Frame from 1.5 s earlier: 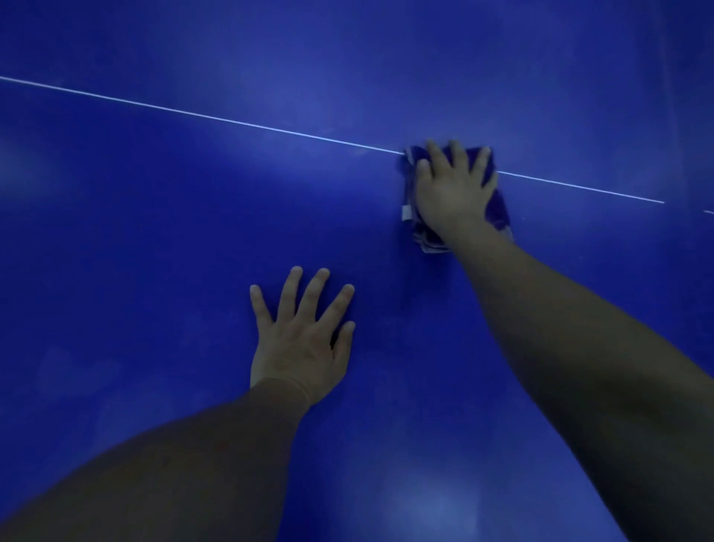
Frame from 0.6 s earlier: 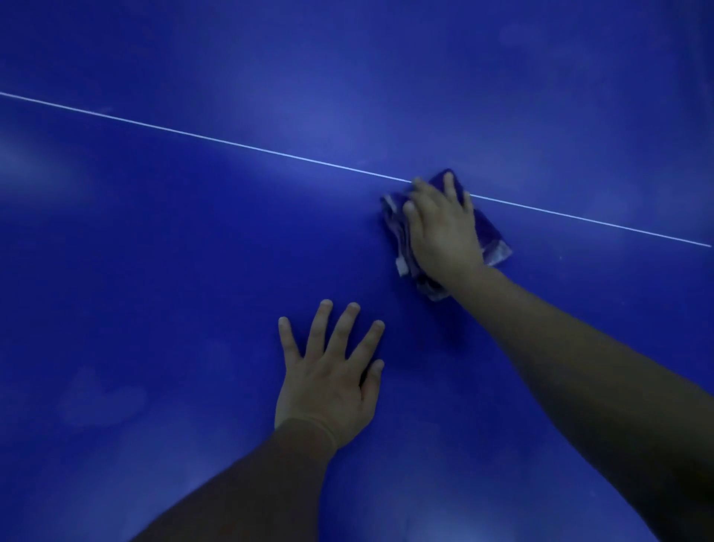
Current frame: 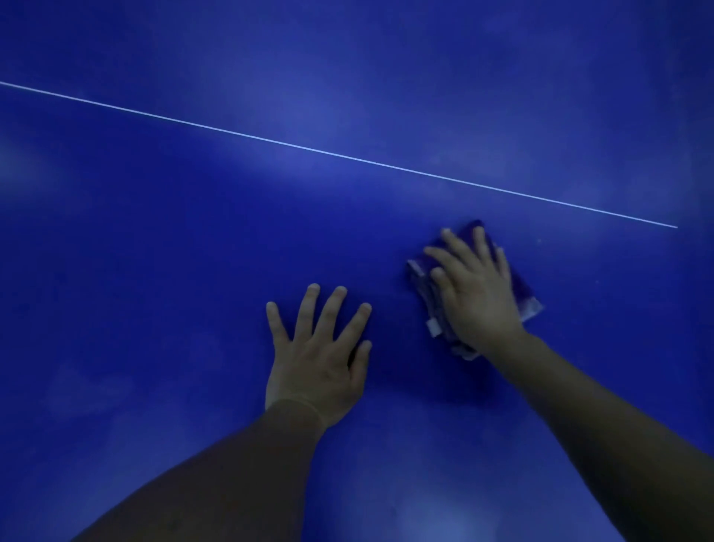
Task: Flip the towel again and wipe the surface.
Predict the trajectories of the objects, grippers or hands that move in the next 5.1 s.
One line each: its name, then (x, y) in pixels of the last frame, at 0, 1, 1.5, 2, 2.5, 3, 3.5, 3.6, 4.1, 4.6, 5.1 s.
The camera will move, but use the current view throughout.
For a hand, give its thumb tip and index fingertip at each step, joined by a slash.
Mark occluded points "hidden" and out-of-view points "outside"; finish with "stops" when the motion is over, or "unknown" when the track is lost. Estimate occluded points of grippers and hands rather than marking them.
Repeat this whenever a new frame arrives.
folded purple towel: (474, 291) (505, 308) (514, 344) (503, 443) (498, 518) outside outside outside outside outside outside
left hand: (364, 342)/(360, 304) (368, 345)/(359, 306) (366, 344)/(357, 307) (366, 350)/(359, 308) outside/(390, 492) outside outside outside outside outside outside
right hand: (437, 270)/(430, 253) (467, 287)/(455, 268) (472, 324)/(460, 302) (456, 440)/(444, 403) (450, 513)/(436, 466) outside/(462, 510) outside outside outside outside outside

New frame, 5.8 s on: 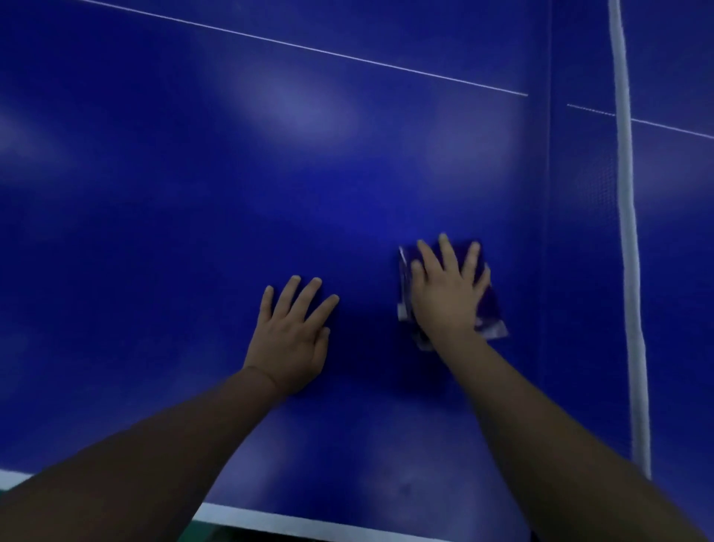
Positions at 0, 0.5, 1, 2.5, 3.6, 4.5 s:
folded purple towel: (450, 294) (453, 238) (453, 178) (514, 132) (462, 240) (474, 340)
left hand: (325, 328)/(328, 300) (334, 247)/(340, 222) (344, 213)/(351, 189) (396, 202)/(382, 178) (397, 200)/(381, 172) (376, 333)/(369, 311)
right hand: (413, 263)/(417, 242) (432, 199)/(441, 184) (426, 144)/(434, 134) (499, 98)/(503, 95) (426, 223)/(426, 206) (440, 309)/(446, 284)

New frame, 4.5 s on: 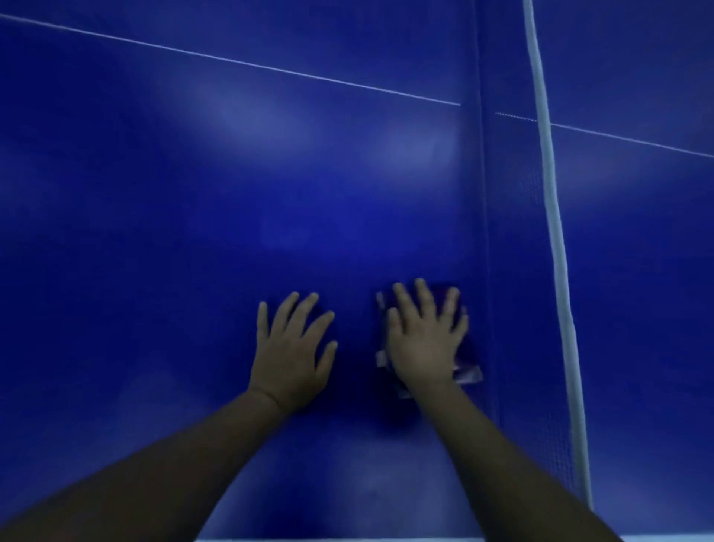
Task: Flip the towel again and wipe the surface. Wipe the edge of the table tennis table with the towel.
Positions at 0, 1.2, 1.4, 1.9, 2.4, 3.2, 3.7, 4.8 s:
folded purple towel: (427, 340) outside outside outside outside outside outside outside
left hand: (331, 343)/(324, 321) (350, 475)/(350, 441) (407, 531)/(413, 540) outside outside outside outside outside
right hand: (393, 312)/(398, 287) (376, 539)/(382, 522) outside/(373, 515) outside outside outside outside outside

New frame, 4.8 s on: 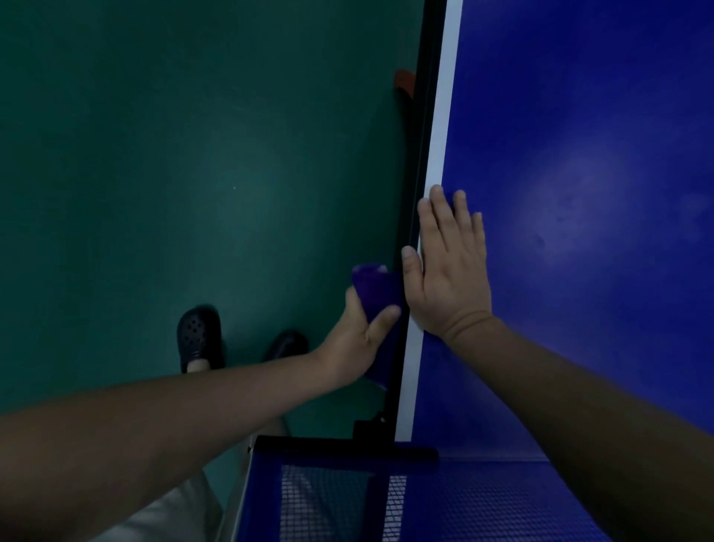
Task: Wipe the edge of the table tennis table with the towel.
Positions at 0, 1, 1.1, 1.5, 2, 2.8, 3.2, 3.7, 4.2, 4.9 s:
folded purple towel: (379, 322) (396, 212) (394, 237) (401, 147) (407, 115) outside outside outside outside outside
left hand: (392, 312)/(386, 282) (411, 188)/(401, 175) (413, 216)/(405, 200) (421, 127)/(414, 103) (428, 94)/(423, 77) outside outside outside outside outside
right hand: (411, 245)/(430, 198) (439, 150)/(450, 108) (443, 148)/(450, 109) (444, 149)/(454, 107) (446, 145)/(459, 107) outside outside outside outside outside

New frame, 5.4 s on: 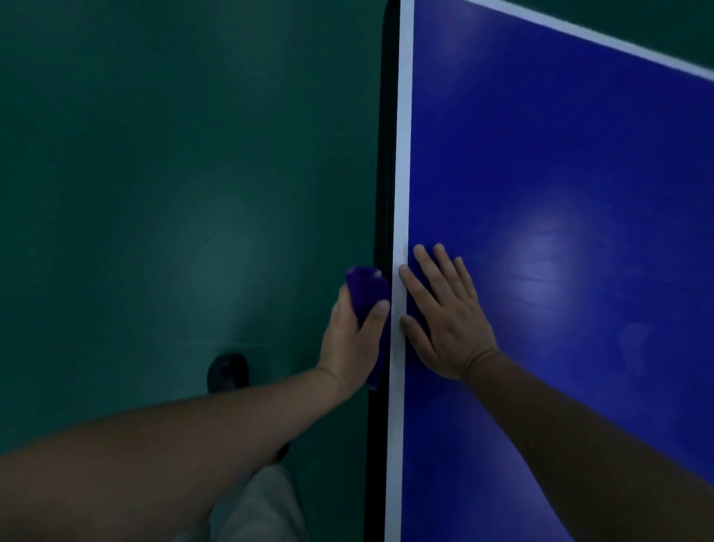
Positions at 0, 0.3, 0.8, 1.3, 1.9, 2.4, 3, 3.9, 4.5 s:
folded purple towel: (369, 322) (374, 276) (374, 201) (375, 122) (378, 88) outside outside outside (555, 15)
left hand: (387, 302)/(379, 274) (388, 254)/(376, 238) (387, 178)/(378, 154) (391, 105)/(384, 87) (393, 68)/(387, 60) outside outside outside/(536, 5) (577, 15)/(579, 22)
right hand: (404, 307)/(407, 259) (405, 308)/(406, 260) (415, 198)/(417, 165) (409, 82)/(413, 54) (408, 83)/(409, 55) outside/(443, 8) (440, 1)/(448, 13) outside/(509, 10) (552, 20)/(571, 42)

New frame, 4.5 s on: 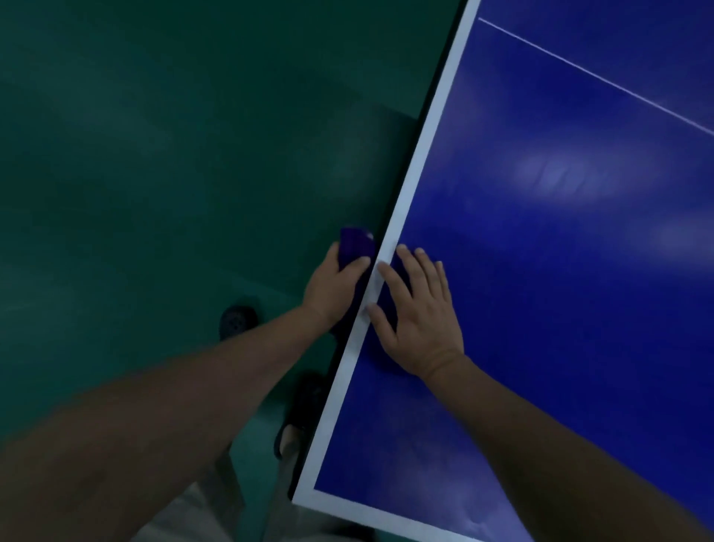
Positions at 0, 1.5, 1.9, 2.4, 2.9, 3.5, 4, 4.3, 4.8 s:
folded purple towel: (355, 277) (391, 166) (400, 143) (424, 79) (435, 47) (452, 10) outside outside outside
left hand: (369, 259)/(368, 246) (408, 147)/(407, 140) (419, 125)/(415, 123) (439, 65)/(437, 59) (453, 29)/(445, 32) outside outside outside outside
right hand: (372, 300)/(386, 262) (430, 131)/(440, 108) (430, 136)/(439, 112) (441, 103)/(451, 91) (456, 60)/(472, 42) (471, 27)/(477, 31) outside outside outside

